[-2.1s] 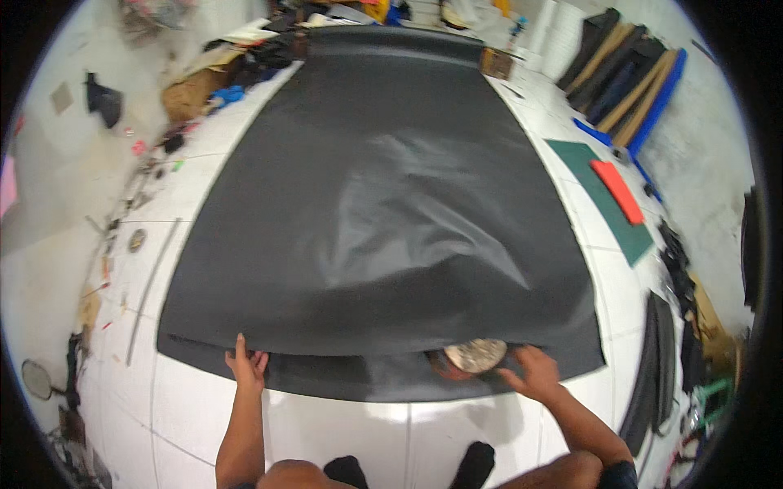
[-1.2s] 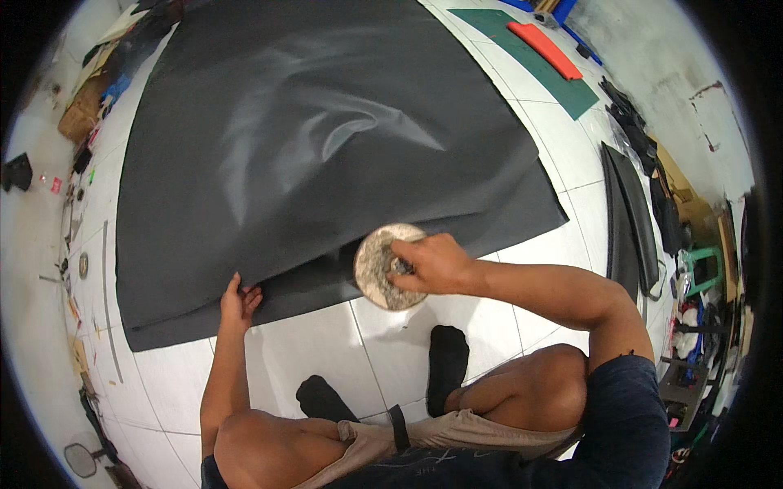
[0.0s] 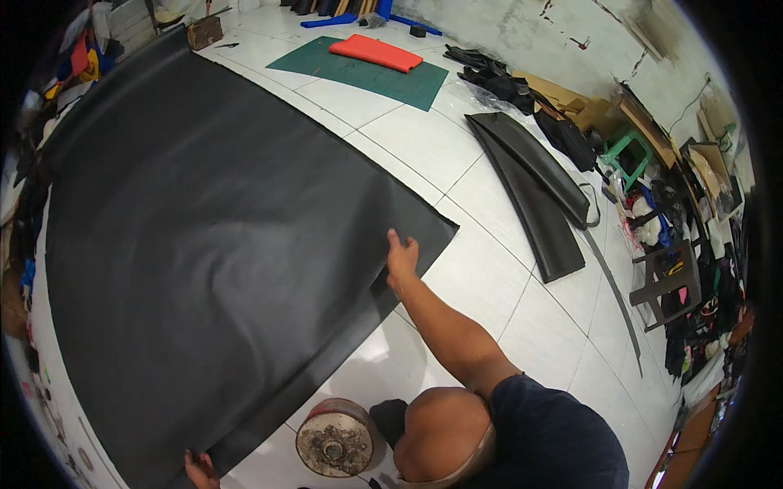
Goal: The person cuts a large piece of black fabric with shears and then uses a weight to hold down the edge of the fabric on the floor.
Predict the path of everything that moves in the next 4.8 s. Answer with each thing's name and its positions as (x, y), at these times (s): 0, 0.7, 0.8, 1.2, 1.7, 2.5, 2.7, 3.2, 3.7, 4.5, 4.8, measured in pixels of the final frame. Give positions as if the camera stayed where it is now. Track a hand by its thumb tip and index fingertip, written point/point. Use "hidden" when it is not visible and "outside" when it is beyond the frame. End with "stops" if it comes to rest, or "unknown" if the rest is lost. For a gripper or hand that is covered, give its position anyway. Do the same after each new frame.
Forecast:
large black fabric sheet: (220, 251) (238, 240) (237, 237) (249, 239) (254, 248) (254, 252) (255, 250) (259, 273) (240, 302) (175, 344) (161, 339)
left hand: (190, 446)/(195, 443) (217, 461)/(222, 461) (218, 462)/(222, 462) (220, 466)/(222, 465) (220, 465)/(224, 468) (220, 469)/(226, 469) (220, 465)/(224, 468) (220, 465)/(225, 469) (226, 463)/(230, 469) (188, 483)/(196, 486) (193, 483)/(200, 485)
right hand: (401, 233)/(412, 243) (452, 233)/(462, 235) (453, 232)/(462, 236) (458, 233)/(468, 235) (462, 231)/(469, 231) (457, 228)/(462, 222) (458, 226)/(460, 223) (464, 225)/(470, 221) (347, 373)/(334, 362) (359, 363)/(345, 356) (357, 357)/(346, 350)

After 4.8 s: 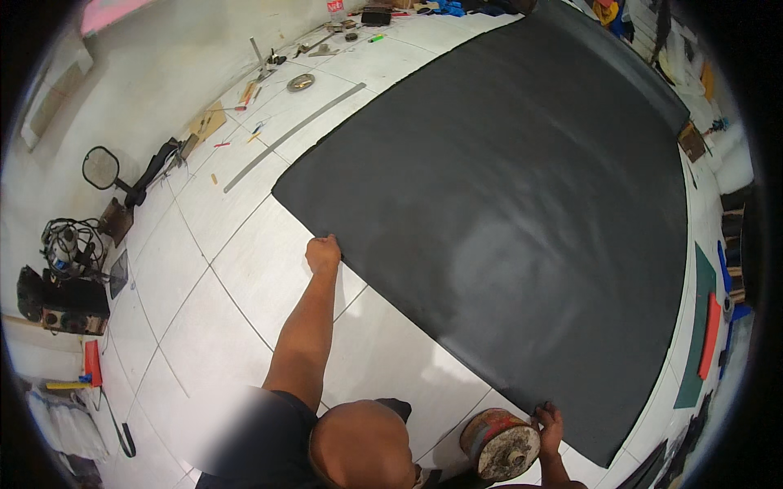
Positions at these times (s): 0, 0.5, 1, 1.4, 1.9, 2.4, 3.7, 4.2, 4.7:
round red can weight: (502, 446) (502, 446) (502, 446) (501, 441) (526, 429) (553, 389) hidden hidden hidden
large black fabric sheet: (514, 208) (523, 204) (575, 198) (566, 165) stops
left hand: (333, 237)/(329, 243) (327, 238)/(323, 243) (447, 332)/(447, 300) (436, 341)/(447, 297) (428, 340)/(451, 291) (413, 348)/(436, 296) unknown
right hand: (533, 420)/(539, 410) (531, 420)/(535, 412) (527, 416)/(531, 410) (505, 453)/(511, 442) (528, 439)/(542, 440) (562, 396)/(572, 402) unknown

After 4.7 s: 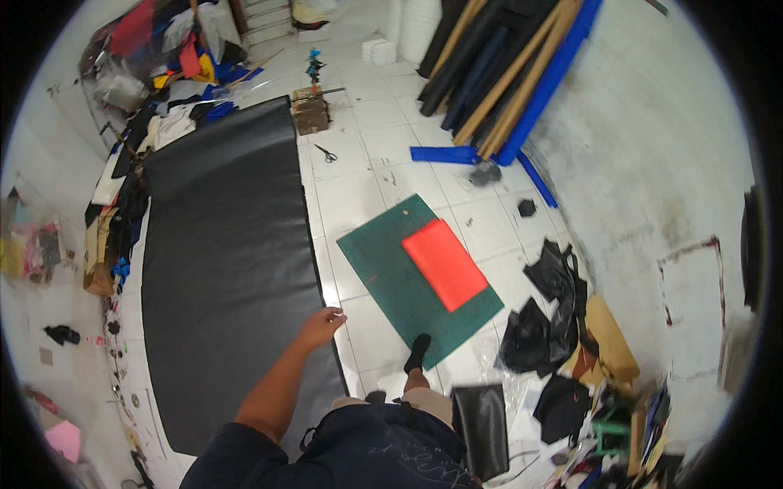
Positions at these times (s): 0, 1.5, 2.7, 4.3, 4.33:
large black fabric sheet: (230, 287) (230, 287) (252, 204) (269, 219) (269, 220)
left hand: (342, 320)/(337, 316) (362, 159)/(362, 168) (313, 198)/(305, 200) (317, 254)/(322, 264) (317, 254)/(322, 264)
right hand: (463, 466)/(458, 471) (360, 103)/(364, 104) (293, 151)/(297, 154) (298, 157)/(296, 154) (298, 158)/(296, 154)

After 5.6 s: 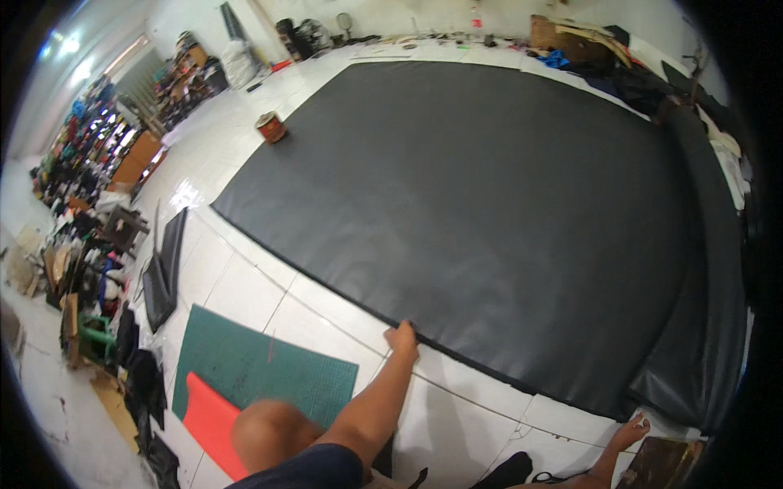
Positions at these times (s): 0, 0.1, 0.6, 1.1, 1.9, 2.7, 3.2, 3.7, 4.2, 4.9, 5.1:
large black fabric sheet: (471, 214) (479, 208) (507, 202) (507, 208) (539, 259) (555, 238) (547, 268) (545, 273) (546, 268) (549, 252) (549, 245)
black-handled shears: (557, 478) (557, 478) (557, 478) (557, 478) (557, 478) (565, 436) (526, 427) (520, 427) (519, 423) (524, 406) (525, 401)
left hand: (402, 321)/(394, 326) (406, 320)/(403, 325) (400, 323)/(402, 325) (402, 328)/(403, 334) (511, 389)/(524, 374) (522, 391)/(522, 389) (522, 393)/(528, 384) (525, 389)/(528, 386) (525, 389)/(529, 385) (523, 390)/(525, 388) (519, 393)/(525, 385)
right hand: (641, 412)/(642, 416) (628, 405)/(638, 404) (570, 401)/(588, 383) (573, 400)/(594, 383) (546, 482)/(551, 488) (570, 483)/(549, 481) (507, 441)/(498, 451) (502, 436)/(495, 446) (500, 433)/(495, 445) (504, 419)/(499, 430) (504, 417)/(496, 430)

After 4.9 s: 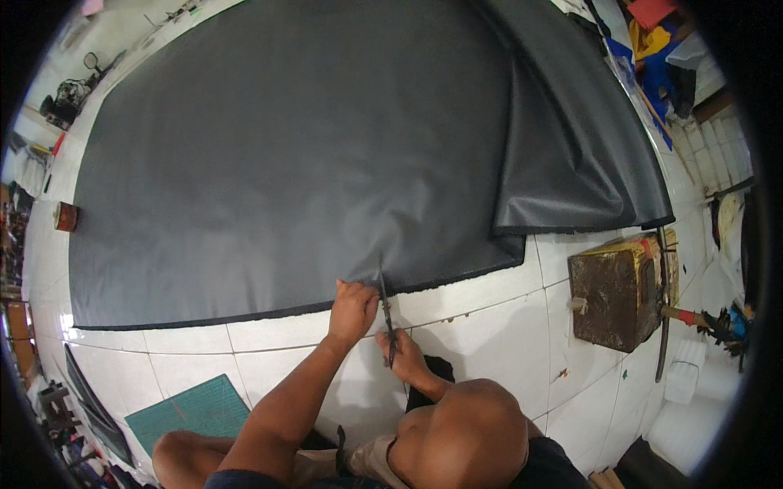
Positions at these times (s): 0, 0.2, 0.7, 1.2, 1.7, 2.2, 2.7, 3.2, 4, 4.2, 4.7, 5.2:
large black fabric sheet: (306, 153) (301, 146) (294, 132) (295, 145) (296, 136) (302, 122) (302, 123) (303, 122) (304, 114) (302, 114) (310, 107) (310, 112)
black-handled shears: (387, 314) (386, 308) (384, 290) (378, 265) (369, 229) (367, 215) (364, 196) (362, 184) (350, 118) (347, 114) (344, 96) (341, 94)
left hand: (375, 299)/(376, 296) (374, 304)/(374, 293) (371, 316)/(374, 294) (368, 324)/(371, 297) (367, 329)/(369, 296) (385, 330)/(382, 292) (385, 334)/(386, 295) (383, 331)/(387, 297) (382, 329)/(387, 297) (382, 330)/(386, 298) (384, 325)/(384, 295) (330, 140)/(313, 128)
right hand: (379, 337)/(388, 347) (379, 334)/(386, 347) (374, 312)/(386, 326) (370, 281)/(381, 299) (360, 244)/(373, 266) (360, 229)/(367, 255) (352, 210)/(363, 233) (351, 194)/(362, 218) (338, 120)/(349, 141) (336, 115)/(346, 135) (332, 99)/(340, 119) (332, 101)/(341, 119)

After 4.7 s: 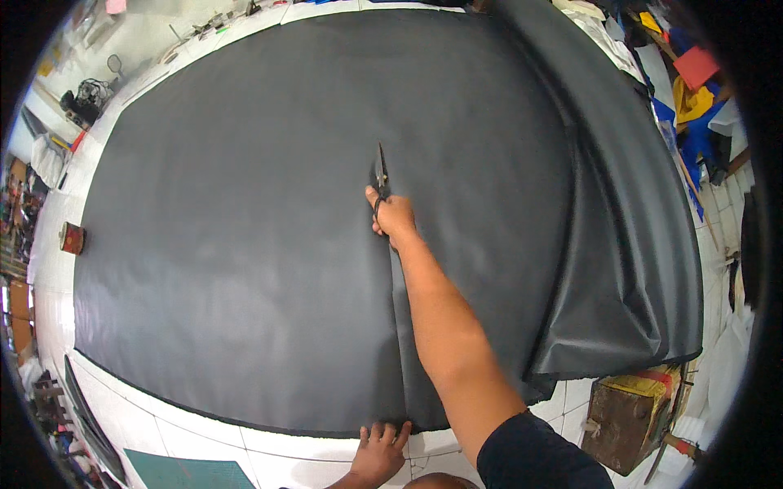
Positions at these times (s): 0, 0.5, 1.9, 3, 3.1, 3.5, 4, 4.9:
large black fabric sheet: (340, 214) (340, 189) (345, 225) stops
black-handled shears: (382, 183) (379, 180) (374, 108) (370, 81) (374, 78) (371, 59) (367, 42) (363, 25)
left hand: (403, 451)/(407, 423) (362, 244)/(343, 226) (368, 273)/(346, 252) (348, 96)/(330, 85) (351, 96)/(332, 84) unknown
right hand: (368, 188)/(375, 214) (367, 191)/(377, 215) (362, 114)/(373, 135) (360, 86)/(364, 104) (363, 85)/(368, 101) (361, 62)/(369, 77) (360, 43)/(366, 57) (357, 25)/(361, 37)

